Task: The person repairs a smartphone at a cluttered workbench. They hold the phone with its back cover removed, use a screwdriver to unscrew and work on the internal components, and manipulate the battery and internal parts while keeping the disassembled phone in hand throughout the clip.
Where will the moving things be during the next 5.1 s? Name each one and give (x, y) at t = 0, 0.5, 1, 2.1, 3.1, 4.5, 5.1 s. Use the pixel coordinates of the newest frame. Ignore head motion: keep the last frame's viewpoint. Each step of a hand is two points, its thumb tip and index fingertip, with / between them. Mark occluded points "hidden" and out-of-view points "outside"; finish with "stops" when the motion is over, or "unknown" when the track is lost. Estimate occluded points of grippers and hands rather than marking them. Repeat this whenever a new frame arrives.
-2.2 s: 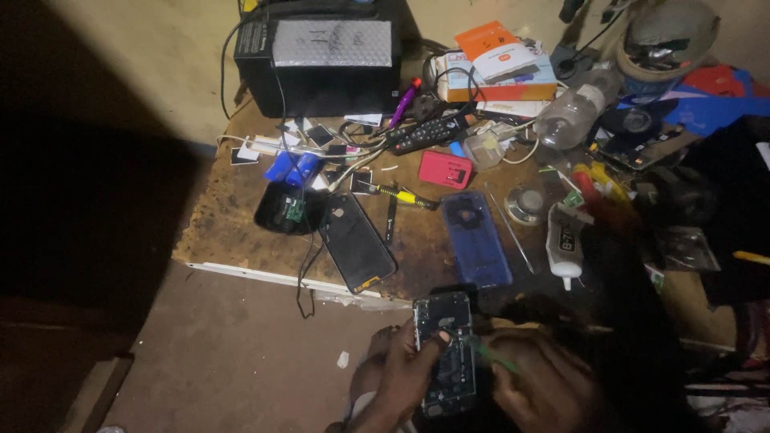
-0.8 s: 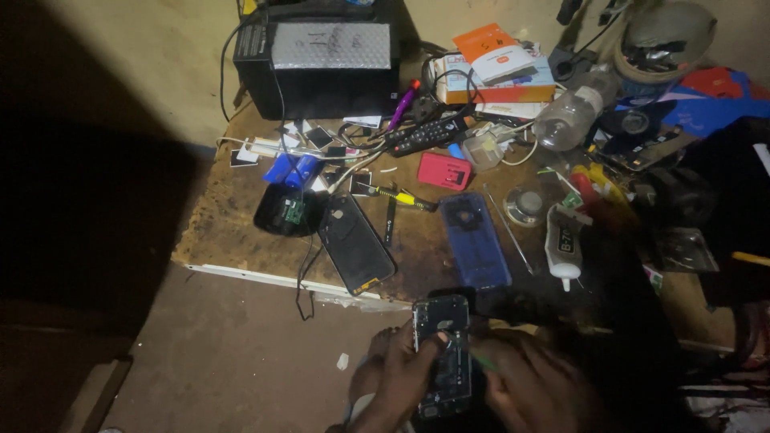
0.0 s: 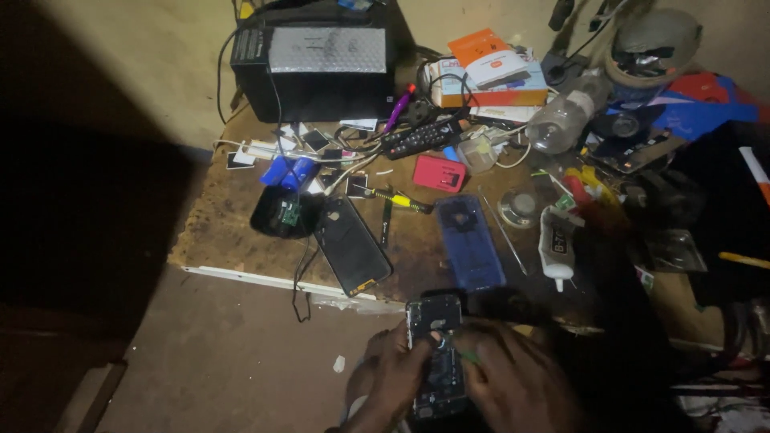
opened smartphone without back cover: (437, 356) (435, 359) (436, 357) (437, 356) (430, 351) (423, 341) (413, 336)
green-handled screwdriver: (468, 356) (464, 353) (467, 350) (501, 340) (512, 367) (484, 393) hidden
left hand: (433, 333)/(436, 322) (432, 333)/(436, 317) (432, 336)/(438, 321) (430, 333)/(436, 319) (414, 319)/(427, 315) (405, 311)/(414, 303) (398, 308)/(406, 301)
right hand: (473, 363)/(452, 342) (462, 356)/(453, 337) (464, 353)/(464, 342) (498, 359)/(496, 327) (500, 378)/(508, 338) (489, 393)/(467, 384) (465, 401)/(465, 397)

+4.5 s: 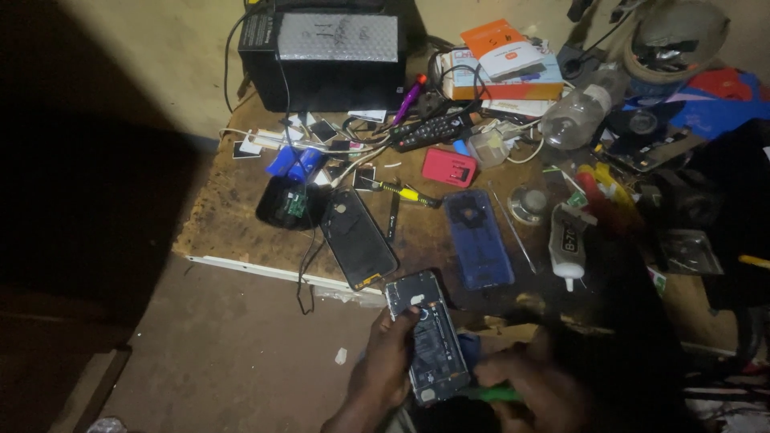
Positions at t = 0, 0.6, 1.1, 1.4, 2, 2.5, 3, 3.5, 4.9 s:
opened smartphone without back cover: (428, 338) (419, 332) (418, 330) (416, 328) (417, 329) (417, 333) (422, 333) (424, 336) (435, 343)
green-handled screwdriver: (491, 393) hidden hidden hidden (476, 394) (554, 287) (530, 286) (530, 284) (500, 321)
left hand: (412, 307)/(421, 299) (404, 304)/(413, 297) (404, 300)/(411, 293) (403, 298)/(409, 289) (403, 300)/(408, 293) (404, 306)/(409, 295) (408, 303)/(414, 295) (414, 309)/(419, 298) (423, 317)/(434, 306)
right hand: (496, 393)/(474, 384) (471, 400)/(471, 397) (466, 391)/(463, 398) (468, 403)/(466, 389) (478, 412)/(464, 382) (558, 290)/(573, 280) (524, 290)/(533, 284) (527, 290)/(536, 281) (500, 325)/(507, 318)

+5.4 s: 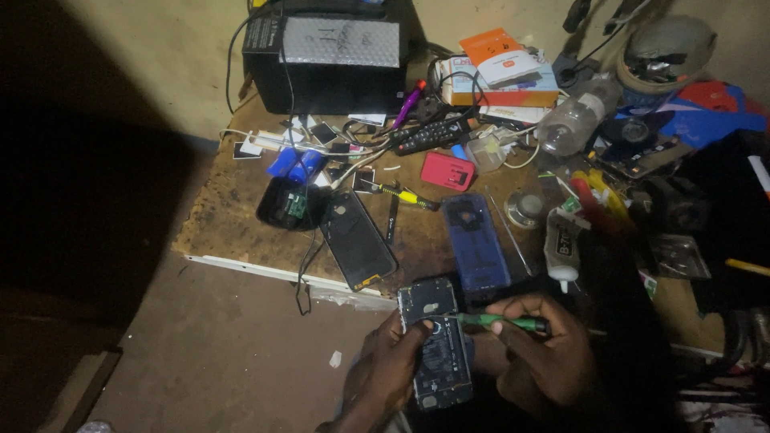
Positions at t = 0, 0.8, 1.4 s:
green-handled screwdriver: (498, 321) (493, 342) (468, 345)
left hand: (425, 317)/(434, 309) (430, 324)/(435, 306) (435, 330)/(441, 318)
right hand: (498, 327)/(504, 318) (492, 354)/(483, 345) (470, 356)/(459, 336)

